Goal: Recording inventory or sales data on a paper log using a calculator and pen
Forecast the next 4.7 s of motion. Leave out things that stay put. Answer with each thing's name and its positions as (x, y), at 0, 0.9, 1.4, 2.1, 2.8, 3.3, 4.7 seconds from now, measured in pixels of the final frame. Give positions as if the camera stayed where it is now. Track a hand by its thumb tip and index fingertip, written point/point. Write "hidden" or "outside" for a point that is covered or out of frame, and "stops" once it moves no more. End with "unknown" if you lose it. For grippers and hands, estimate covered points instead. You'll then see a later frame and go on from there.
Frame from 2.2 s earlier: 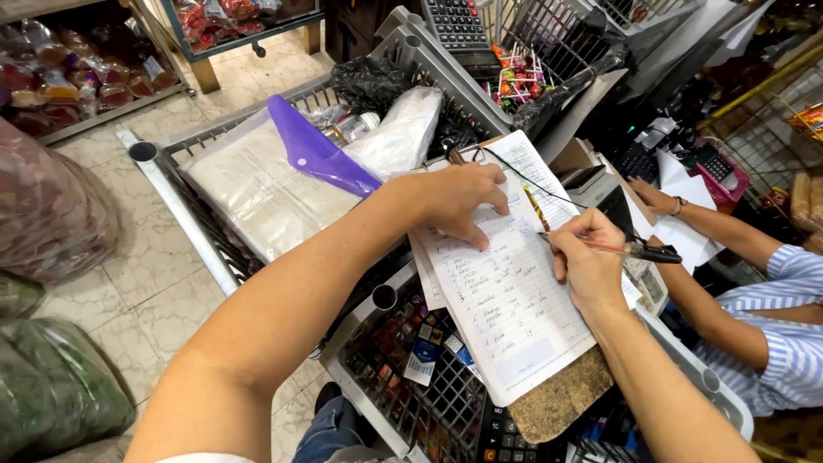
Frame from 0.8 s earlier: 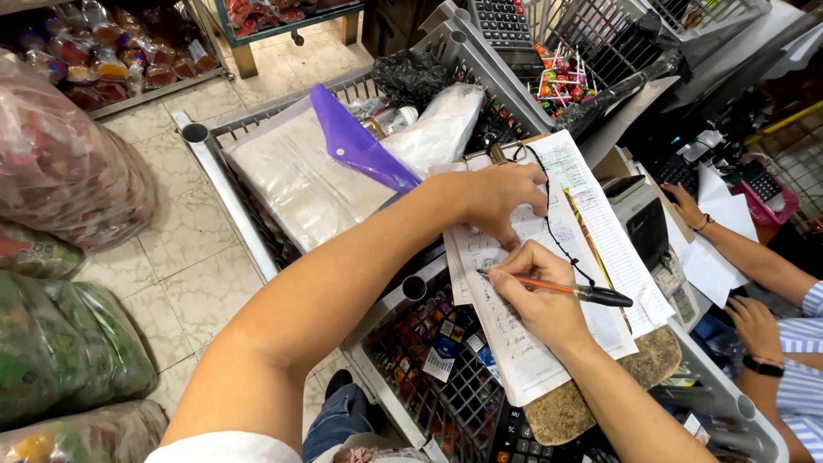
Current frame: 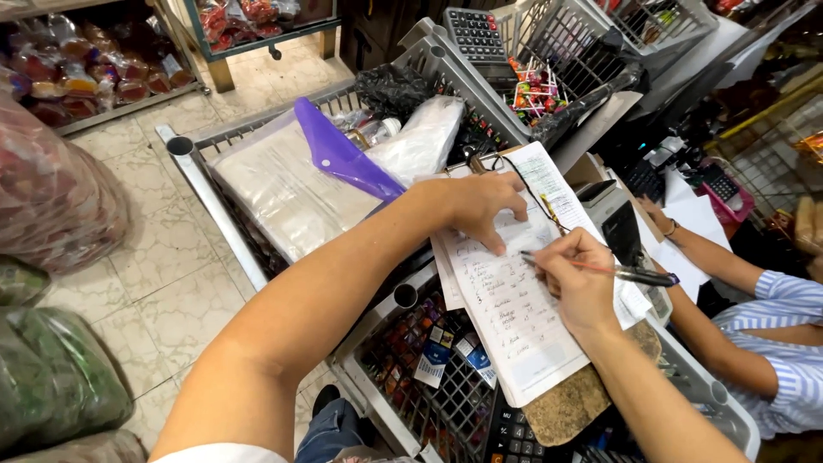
orange pen with black cap: (599, 269) (594, 275) (592, 276) (621, 266) stops
right hand: (535, 250)/(546, 252) (536, 256)/(544, 260) (533, 256)/(540, 261) (562, 245)/(571, 242) (557, 250)/(565, 253) stops

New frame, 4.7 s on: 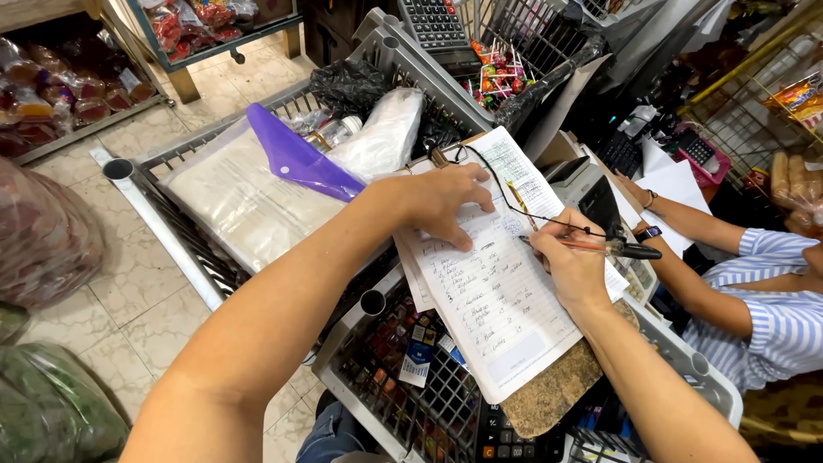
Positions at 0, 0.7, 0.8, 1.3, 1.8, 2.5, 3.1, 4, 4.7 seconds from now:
orange pen with black cap: (592, 247) (593, 246) (595, 247) (597, 246) (597, 247) (601, 241) (586, 203) (529, 242) (529, 242)
clipboard with paper log sheets: (504, 278) (502, 279) (503, 279) (503, 278) (502, 279) (506, 280) (511, 270) (493, 291) (501, 281)
left hand: (468, 247)/(491, 213) (467, 248)/(490, 215) (467, 249)/(490, 215) (468, 249)/(489, 215) (466, 248)/(488, 214) (465, 206)/(478, 193) (468, 197)/(472, 190) (408, 248)/(409, 236) (441, 433)/(493, 389)
right hand: (533, 236)/(540, 238) (534, 237)/(544, 239) (535, 238)/(545, 240) (537, 234)/(548, 237) (536, 241)/(548, 245) (540, 236)/(550, 238) (558, 214)/(543, 233) (571, 394)/(573, 392) (478, 443)/(532, 405)

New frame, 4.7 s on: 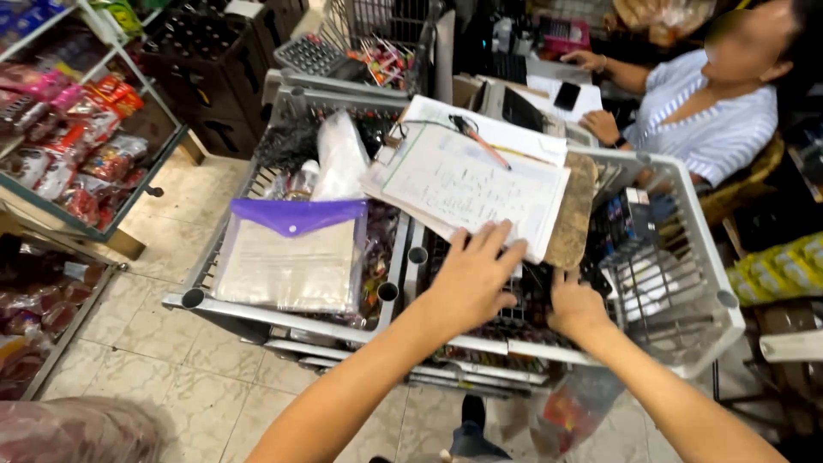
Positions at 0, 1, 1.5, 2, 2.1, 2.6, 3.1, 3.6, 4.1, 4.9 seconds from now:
large black Casio calculator: (566, 286) (697, 149) (560, 140) (555, 142) (553, 142) (547, 143) (547, 141) (527, 161) stops
clipboard with paper log sheets: (482, 180) (492, 185) (472, 200) stops
left hand: (512, 297)/(523, 245) (511, 268)/(475, 255) (494, 171)/(489, 159) (458, 153)/(473, 144) (460, 154)/(473, 146) (454, 156)/(469, 145) (468, 164)/(466, 150) (501, 176)/(472, 112) (498, 178)/(472, 120) (499, 175)/(472, 119)
right hand: (546, 315)/(562, 264) (749, 132)/(736, 108) (578, 187)/(569, 181) (565, 215)/(556, 195) (564, 213)/(551, 190) (551, 167)/(536, 156) (552, 182)/(531, 148) (563, 118)/(550, 97) (584, 138)/(574, 149) (553, 212)/(516, 161)

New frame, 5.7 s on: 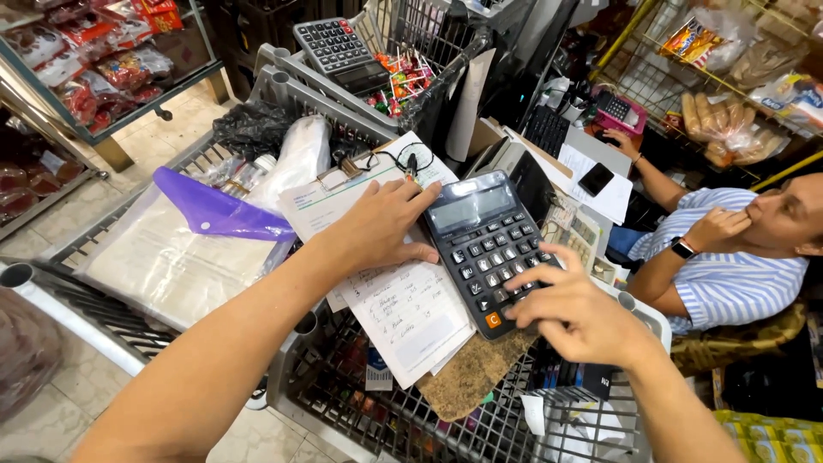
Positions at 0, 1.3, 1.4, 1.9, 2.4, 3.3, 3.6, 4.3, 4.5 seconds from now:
orange pen with black cap: (413, 171) (413, 171) (413, 171) (405, 159) (450, 161) (520, 163) (540, 163) (521, 122) (532, 133)
large black Casio calculator: (491, 252) (491, 252) (491, 252) (491, 252) (491, 252) (491, 252) (508, 254) (283, 177) (149, 209)
left hand: (441, 263)/(439, 186) (442, 261)/(440, 185) (442, 261)/(440, 185) (379, 206)/(402, 188) (413, 158)/(397, 132) (425, 260)/(428, 198) (436, 240)/(426, 197) (173, 68)/(203, 68) (29, 117)/(33, 147)
right hand: (539, 311)/(523, 332) (564, 275)/(546, 285) (566, 281)/(550, 290) (567, 254)/(558, 258) (418, 219)/(433, 204) (496, 168)/(487, 167) (496, 167)/(487, 171) (481, 141)/(487, 171) (499, 149)/(520, 187)

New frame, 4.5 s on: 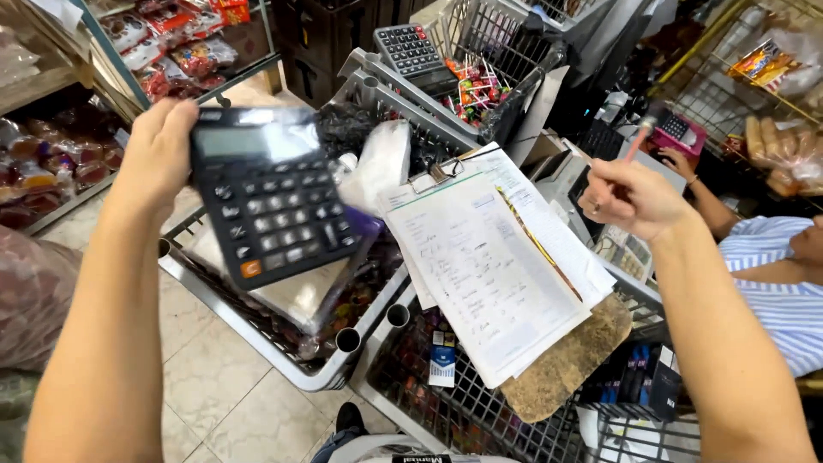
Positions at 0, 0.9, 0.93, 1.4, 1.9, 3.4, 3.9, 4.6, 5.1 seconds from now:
orange pen with black cap: (630, 152) (609, 245) (608, 246) (590, 253) (540, 220) (583, 240) stops
large black Casio calculator: (270, 193) (307, 246) stops
left hand: (191, 106)/(192, 132) (503, 262)/(506, 229) (504, 259)/(505, 225) (506, 253)/(488, 195) (509, 258)/(495, 179) (498, 242)/(481, 196) stops
right hand: (592, 164)/(612, 202) (574, 244)/(564, 233) (570, 244)/(562, 234) (536, 246)/(541, 240) (543, 223)/(543, 215) (526, 237)/(534, 234) stops

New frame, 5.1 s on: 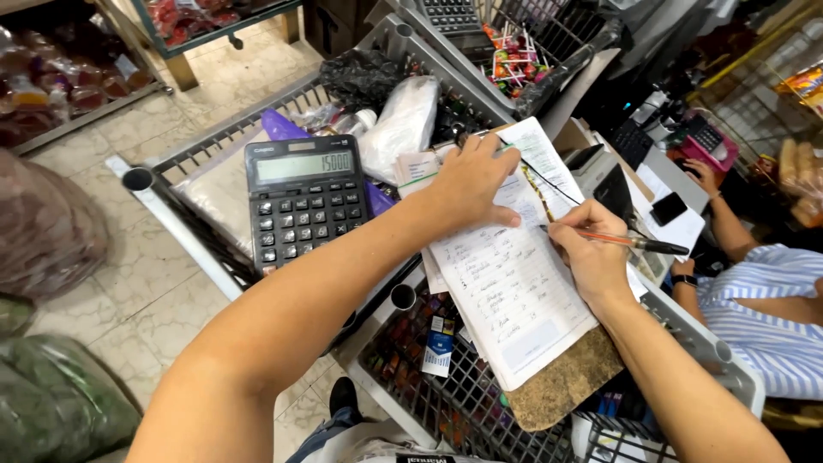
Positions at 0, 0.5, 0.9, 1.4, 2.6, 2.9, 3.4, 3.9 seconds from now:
left hand: (517, 226)/(508, 175) (517, 224)/(506, 175) (518, 225)/(506, 175) (519, 224)/(507, 176) (518, 225)/(509, 176) (519, 223)/(510, 175) (517, 224)/(508, 174) (447, 97)/(424, 50)

